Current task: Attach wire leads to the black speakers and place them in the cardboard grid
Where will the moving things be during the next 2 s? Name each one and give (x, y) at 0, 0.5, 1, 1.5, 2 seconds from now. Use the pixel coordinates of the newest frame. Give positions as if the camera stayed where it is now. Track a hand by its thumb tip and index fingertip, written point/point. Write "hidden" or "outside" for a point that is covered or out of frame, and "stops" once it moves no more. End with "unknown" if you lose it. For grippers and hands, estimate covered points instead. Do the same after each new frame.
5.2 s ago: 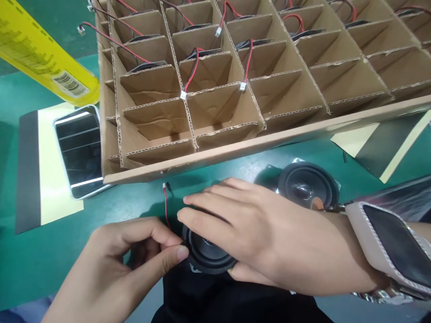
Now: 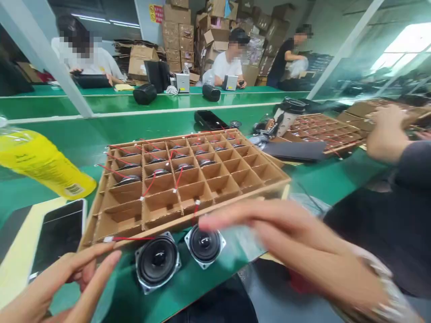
yellow drink bottle: (42, 164) (42, 164) (46, 170) outside outside

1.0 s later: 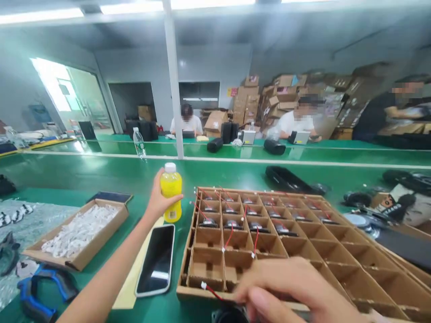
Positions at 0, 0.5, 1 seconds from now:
yellow drink bottle: (171, 194) (179, 205) (192, 211)
left hand: (175, 183)/(168, 173) (193, 156)/(192, 166) (186, 151)/(215, 173)
right hand: (226, 261)/(236, 240) (183, 131)/(197, 132) (194, 134)/(226, 132)

